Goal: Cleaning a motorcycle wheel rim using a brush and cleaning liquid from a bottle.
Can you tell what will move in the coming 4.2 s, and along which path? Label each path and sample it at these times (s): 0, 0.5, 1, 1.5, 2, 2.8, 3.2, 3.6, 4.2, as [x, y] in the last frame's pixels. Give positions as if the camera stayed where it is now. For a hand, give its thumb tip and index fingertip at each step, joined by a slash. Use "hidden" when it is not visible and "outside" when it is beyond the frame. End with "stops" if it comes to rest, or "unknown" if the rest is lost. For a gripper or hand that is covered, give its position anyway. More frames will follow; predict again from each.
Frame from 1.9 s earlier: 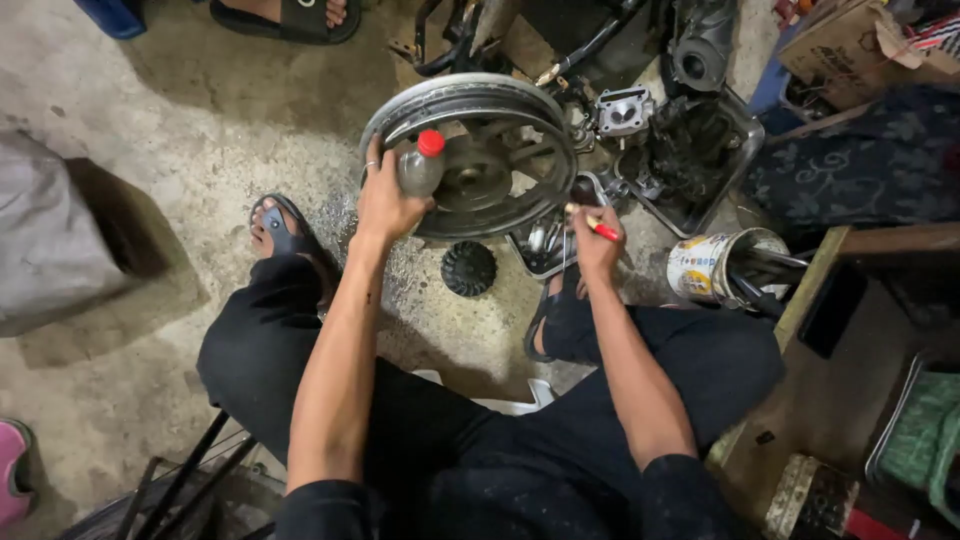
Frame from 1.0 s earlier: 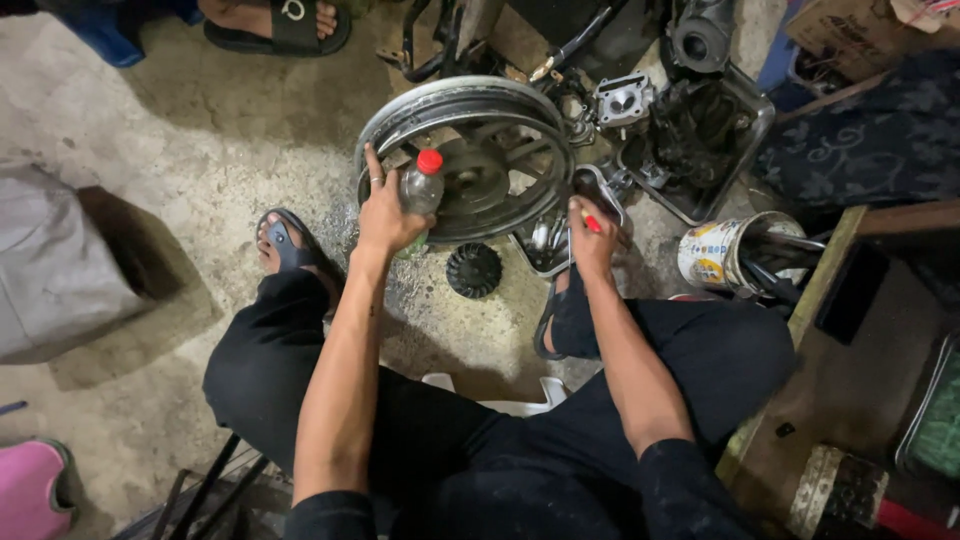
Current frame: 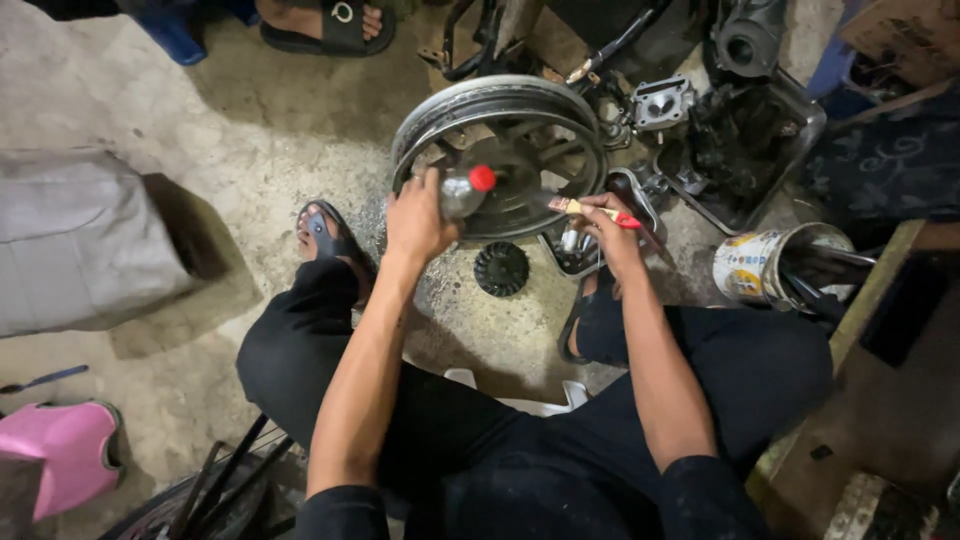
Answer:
clear plastic bottle with red cap: [450, 199] [428, 211] [423, 204] [448, 203] [437, 185] [447, 192] stops
paintbrush with red-tipped handle: [586, 210] [568, 213] [563, 214] [575, 206] [613, 207] [631, 210] [629, 204] [627, 204] [616, 210]
left hand: [448, 229]/[435, 177] [439, 219]/[452, 185] [440, 206]/[454, 183] [447, 235]/[444, 179] [452, 215]/[425, 165] [455, 219]/[435, 179] stops
right hand: [585, 208]/[583, 201] [569, 211]/[571, 200] [563, 212]/[565, 202] [578, 202]/[577, 195] [601, 202]/[612, 202] [625, 203]/[626, 198] [620, 196]/[621, 191] [619, 191]/[621, 183] [609, 200]/[608, 194]

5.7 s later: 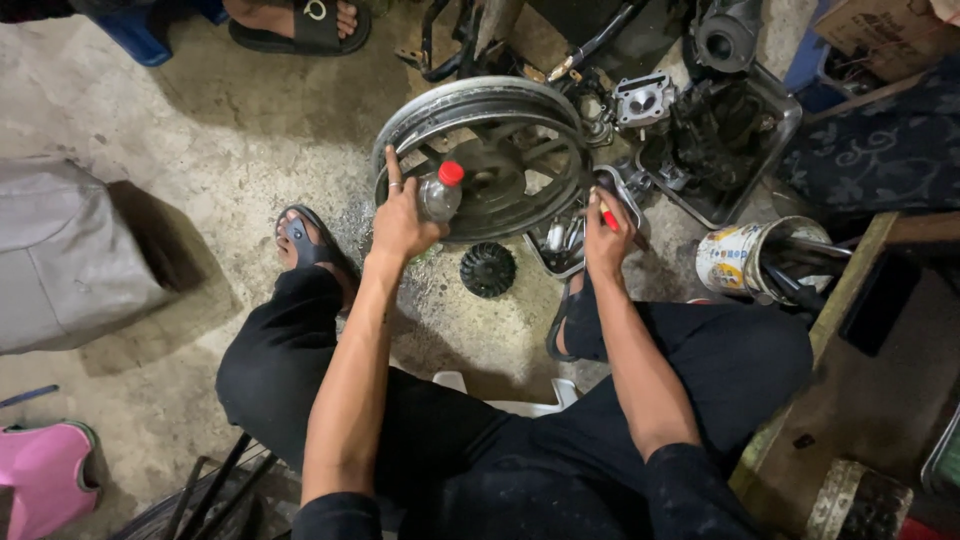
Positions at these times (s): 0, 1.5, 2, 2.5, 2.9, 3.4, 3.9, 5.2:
paintbrush with red-tipped handle: [602, 207] [550, 244] [565, 238] [570, 230] [541, 234] [532, 238] [534, 239] [526, 226]
right hand: [591, 200]/[592, 191] [541, 247]/[544, 231] [553, 235]/[555, 226] [560, 221]/[562, 208] [533, 237]/[538, 228] [527, 248]/[531, 243] [528, 246]/[538, 226] [528, 235]/[529, 217]

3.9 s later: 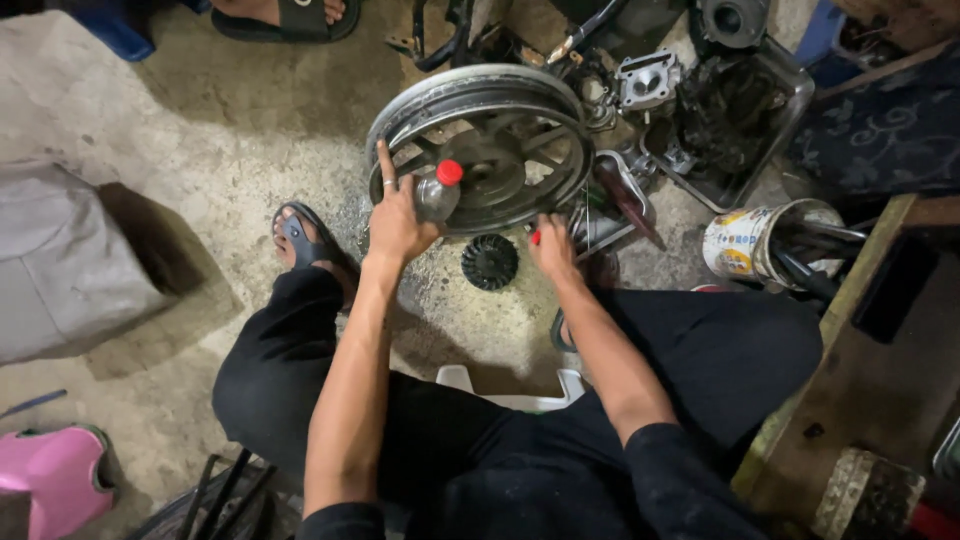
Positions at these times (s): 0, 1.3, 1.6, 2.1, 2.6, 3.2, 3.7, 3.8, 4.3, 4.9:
paintbrush with red-tipped handle: [537, 231] [529, 218] [545, 197] [532, 212] [516, 224] [519, 225] [528, 227] [527, 226] [530, 229] [538, 225]
right hand: [531, 239]/[540, 217] [531, 227]/[531, 209] [536, 214]/[551, 192] [529, 233]/[533, 208] [507, 238]/[517, 220] [513, 236]/[516, 230] [524, 242]/[532, 218] [522, 240]/[525, 231] [525, 242]/[526, 236] [533, 241]/[542, 219]

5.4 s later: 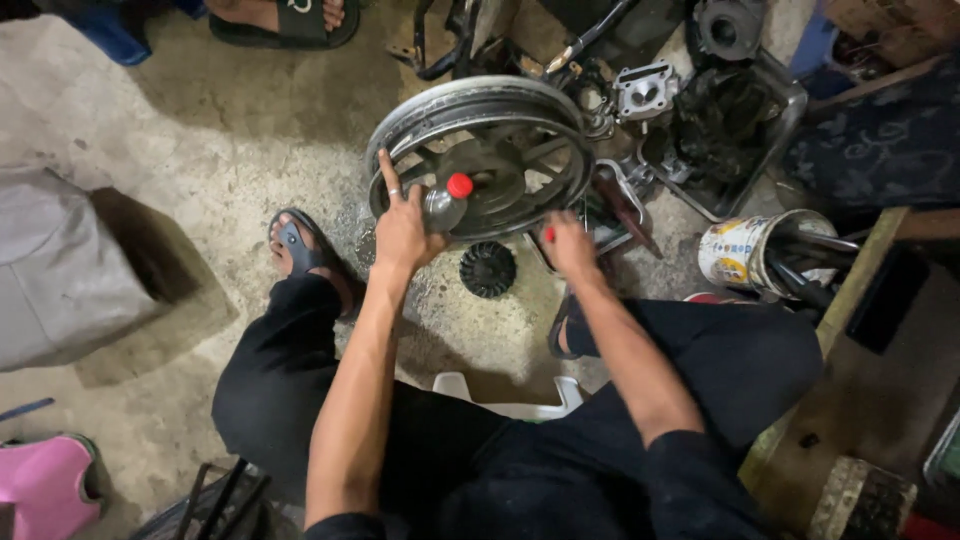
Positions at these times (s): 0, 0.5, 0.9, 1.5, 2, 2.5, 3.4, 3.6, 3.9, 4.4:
paintbrush with red-tipped handle: [549, 226] [543, 240] [560, 238] [559, 236] [564, 231] [569, 234] [572, 229] [560, 235] [563, 229] [561, 238]
right hand: [545, 237]/[551, 224] [541, 243]/[541, 230] [553, 235]/[554, 224] [552, 233]/[553, 221] [558, 224]/[558, 214] [561, 224]/[565, 212] [565, 219]/[564, 209] [551, 232]/[553, 221] [556, 225]/[555, 217] [557, 233]/[558, 229]

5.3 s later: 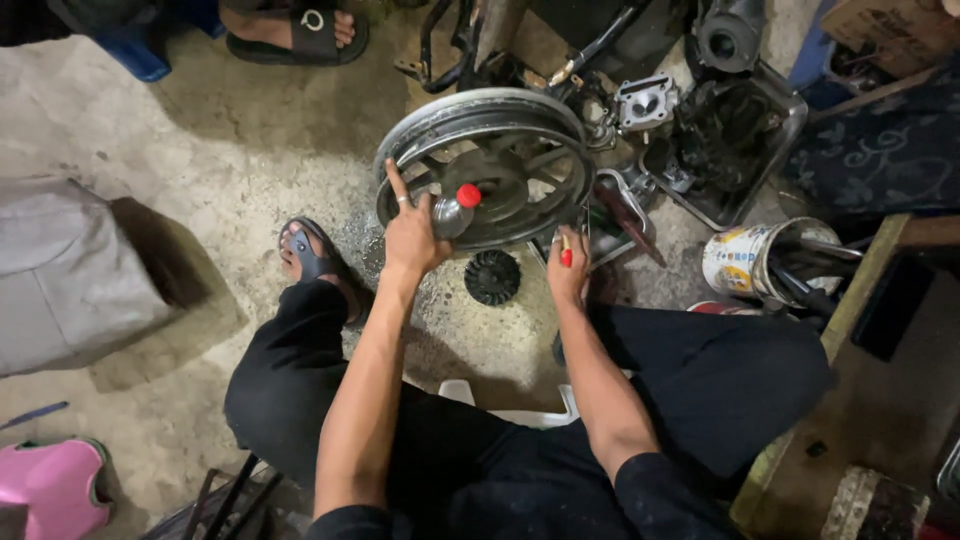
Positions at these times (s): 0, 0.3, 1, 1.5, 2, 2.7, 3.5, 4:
clear plastic bottle with red cap: [449, 218] [450, 219] [450, 218] [449, 219] [445, 219] [446, 217] [421, 223] [423, 221]
paintbrush with red-tipped handle: [566, 243] [570, 242] [570, 248] [578, 242] [535, 200] [584, 214] [537, 199] [521, 198]
right hand: [557, 237]/[559, 228] [562, 234]/[565, 222] [561, 243]/[563, 234] [571, 237]/[577, 228] [522, 199]/[526, 181] [575, 202]/[581, 194] [523, 196]/[525, 184] [510, 190]/[512, 182]

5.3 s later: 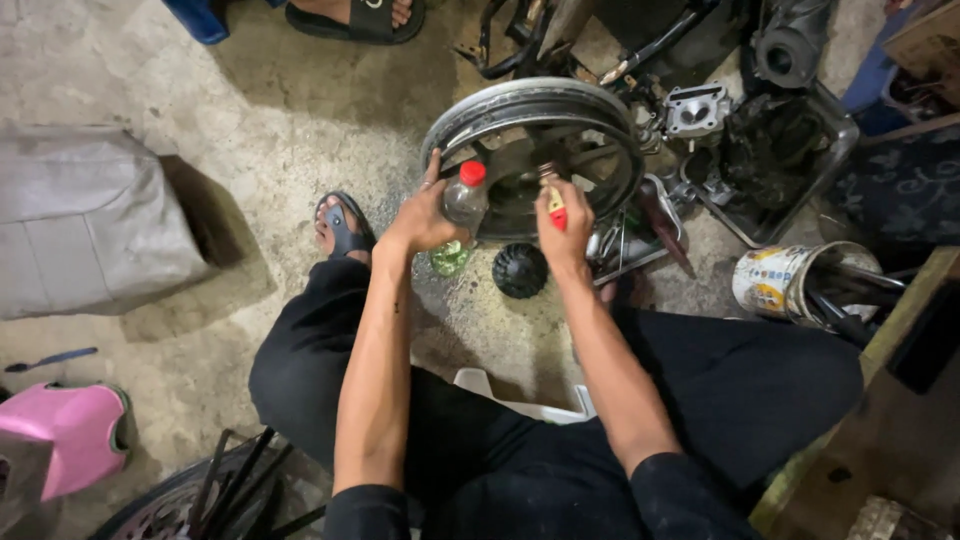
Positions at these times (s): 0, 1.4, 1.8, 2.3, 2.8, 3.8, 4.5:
clear plastic bottle with red cap: [461, 214] [460, 222] [460, 223] [459, 222] [448, 220] [441, 235] [444, 237]
paintbrush with red-tipped handle: [554, 198] [551, 219] [529, 211] [526, 225] [549, 254] [549, 248] [566, 254]
left hand: [468, 243]/[456, 195] [465, 246]/[455, 200] [465, 247]/[454, 201] [466, 248]/[453, 203] [458, 250]/[447, 196] [451, 264]/[438, 211] [453, 265]/[440, 214]
right hand: [535, 201]/[536, 193] [540, 218]/[545, 203] [532, 204]/[528, 198] [516, 219]/[516, 209] [542, 253]/[542, 241] [536, 246]/[537, 237] [561, 249]/[566, 240]

